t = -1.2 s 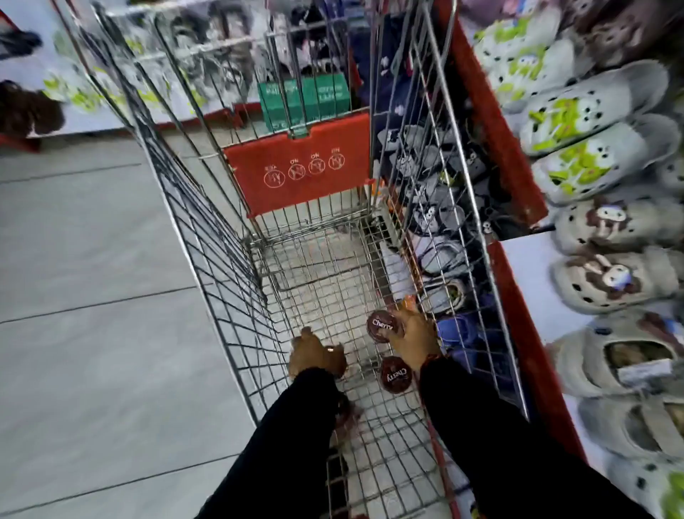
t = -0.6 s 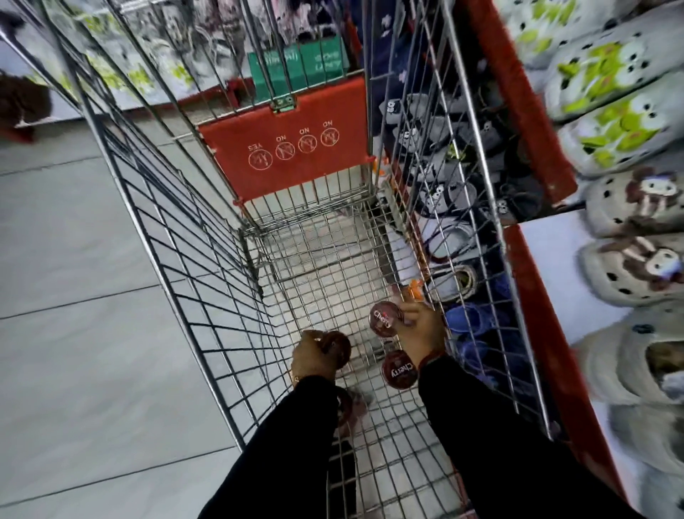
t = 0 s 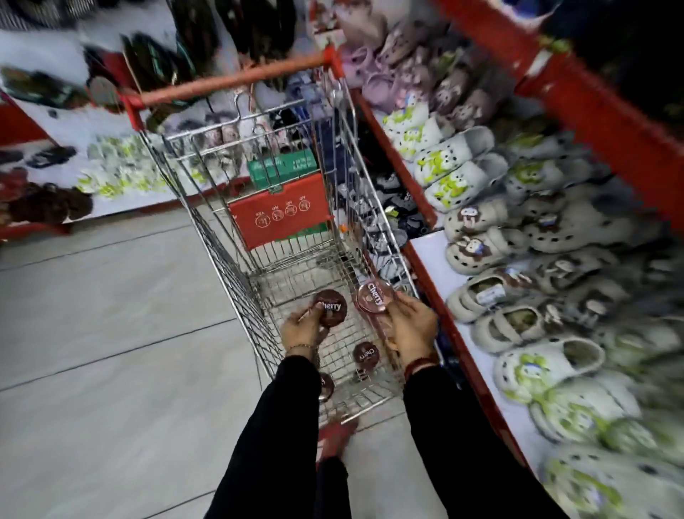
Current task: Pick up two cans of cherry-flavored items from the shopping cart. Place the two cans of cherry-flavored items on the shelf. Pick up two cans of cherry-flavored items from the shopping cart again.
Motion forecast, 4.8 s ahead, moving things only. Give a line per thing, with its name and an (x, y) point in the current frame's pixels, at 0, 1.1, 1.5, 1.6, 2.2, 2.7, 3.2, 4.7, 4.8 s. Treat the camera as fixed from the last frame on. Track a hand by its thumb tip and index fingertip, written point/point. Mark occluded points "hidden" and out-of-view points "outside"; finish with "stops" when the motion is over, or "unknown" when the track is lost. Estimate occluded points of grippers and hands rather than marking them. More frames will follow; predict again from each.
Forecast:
round maroon Cherry tin: (329, 307) outside outside outside outside stops
round maroon Cherry tin: (373, 296) outside hidden outside outside outside stops
round maroon Cherry tin: (324, 386) hidden hidden hidden hidden hidden hidden (319, 352) (321, 336)
round maroon Cherry tin: (367, 355) (367, 355) (367, 355) (367, 355) (367, 355) (367, 355) (367, 355) (362, 341) (363, 331)
left hand: (322, 306)/(316, 308) outside outside outside unknown

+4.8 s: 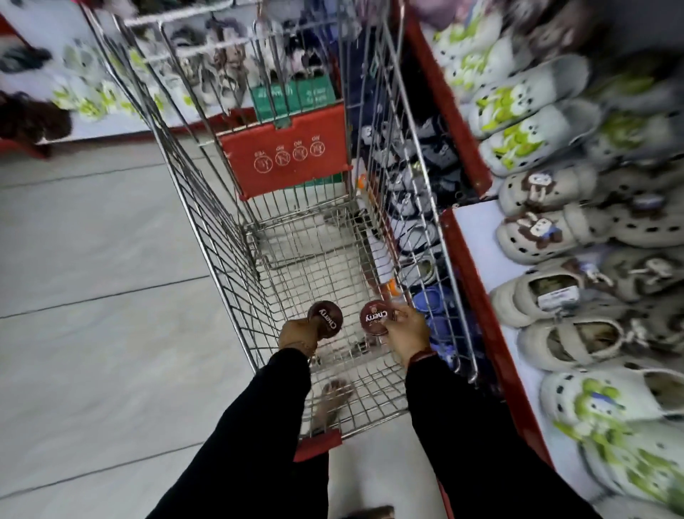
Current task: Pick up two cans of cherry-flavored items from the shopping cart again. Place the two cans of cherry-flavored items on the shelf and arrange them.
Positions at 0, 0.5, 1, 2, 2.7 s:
round maroon Cherry tin: (325, 318) (418, 289) hidden hidden hidden
round maroon Cherry tin: (376, 317) (562, 306) hidden hidden hidden
left hand: (319, 321)/(320, 332) (401, 291)/(413, 314) unknown
right hand: (381, 323)/(386, 307) (562, 315)/(566, 282) unknown

